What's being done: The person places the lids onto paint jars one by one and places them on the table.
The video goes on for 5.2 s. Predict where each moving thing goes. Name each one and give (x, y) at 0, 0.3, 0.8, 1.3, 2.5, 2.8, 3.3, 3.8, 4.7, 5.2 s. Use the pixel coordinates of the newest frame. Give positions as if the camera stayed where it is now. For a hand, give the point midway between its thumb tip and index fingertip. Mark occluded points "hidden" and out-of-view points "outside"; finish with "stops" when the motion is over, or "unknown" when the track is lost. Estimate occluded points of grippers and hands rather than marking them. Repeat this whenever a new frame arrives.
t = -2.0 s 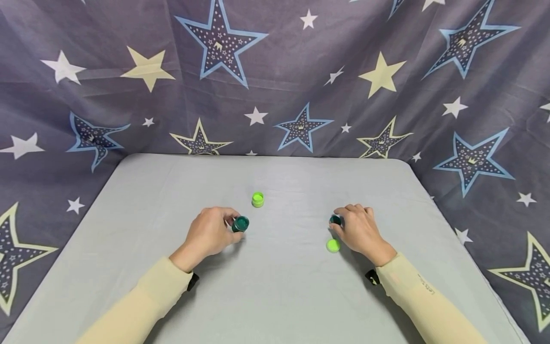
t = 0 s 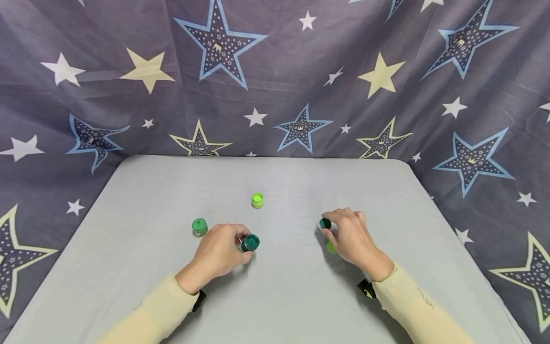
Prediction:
dark green paint jar: (249, 244) (251, 245) (256, 247) (259, 251) (268, 255) (269, 257) (271, 258) stops
dark green jar lid: (325, 224) (321, 226) (314, 232) (307, 238) (294, 248) (292, 250) (288, 253) (283, 255) (280, 259) (280, 259)
left hand: (246, 248) (248, 249) (251, 252) (255, 254) (263, 260) (265, 259) (266, 260) (266, 261) stops
right hand: (314, 223) (311, 226) (304, 232) (297, 238) (285, 248) (282, 250) (278, 254) (275, 257) (271, 260) (271, 262)

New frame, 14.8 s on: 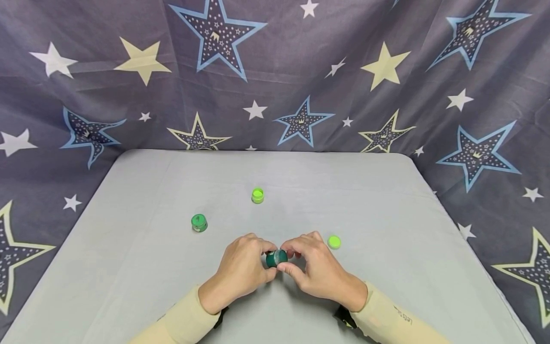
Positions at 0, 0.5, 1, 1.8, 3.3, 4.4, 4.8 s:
dark green paint jar: (272, 259) (270, 255) (261, 245) (238, 228) stops
dark green jar lid: (282, 256) (279, 252) (269, 241) (242, 224) (237, 217) hidden hidden
left hand: (272, 261) (269, 256) (259, 245) (238, 228) (234, 218) (248, 195) (249, 193)
right hand: (272, 260) (274, 252) (276, 250) (282, 247) (299, 234) (305, 231) (305, 231)

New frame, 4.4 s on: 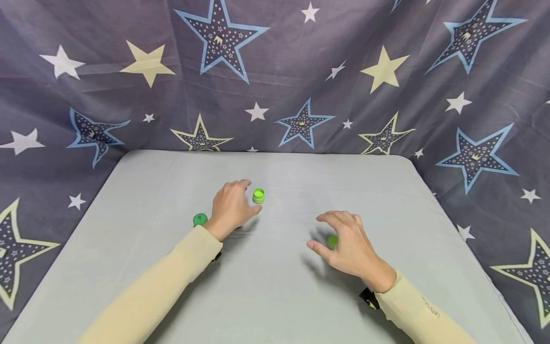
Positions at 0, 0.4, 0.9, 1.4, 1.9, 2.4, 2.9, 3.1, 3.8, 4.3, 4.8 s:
lime green paint jar: (259, 196) (259, 196) (259, 196) (259, 195) (260, 195) (259, 195) (261, 195) (261, 195) (261, 202) (262, 210) (265, 219)
left hand: (249, 195) (250, 193) (250, 194) (251, 195) (251, 199) (252, 197) (254, 199) (255, 200) (257, 206) (259, 214) (260, 224)

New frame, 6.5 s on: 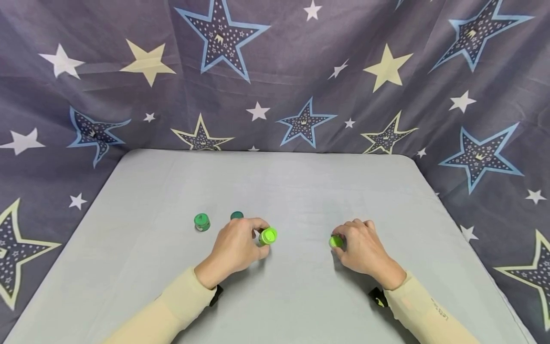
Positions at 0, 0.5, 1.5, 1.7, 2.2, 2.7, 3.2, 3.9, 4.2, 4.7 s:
lime green paint jar: (268, 236) (268, 240) (272, 242) (272, 243) (274, 244) (277, 245) (278, 246) stops
lime green jar lid: (335, 242) (335, 242) (327, 237) (324, 237) (319, 237) (314, 239) (308, 241) (302, 243) (299, 245) (296, 247)
left hand: (262, 240) (264, 242) (267, 245) (268, 245) (269, 247) (270, 248) (272, 249) (274, 251) stops
right hand: (326, 242) (325, 242) (317, 239) (314, 239) (309, 238) (305, 240) (299, 242) (293, 245) (290, 247) (286, 247)

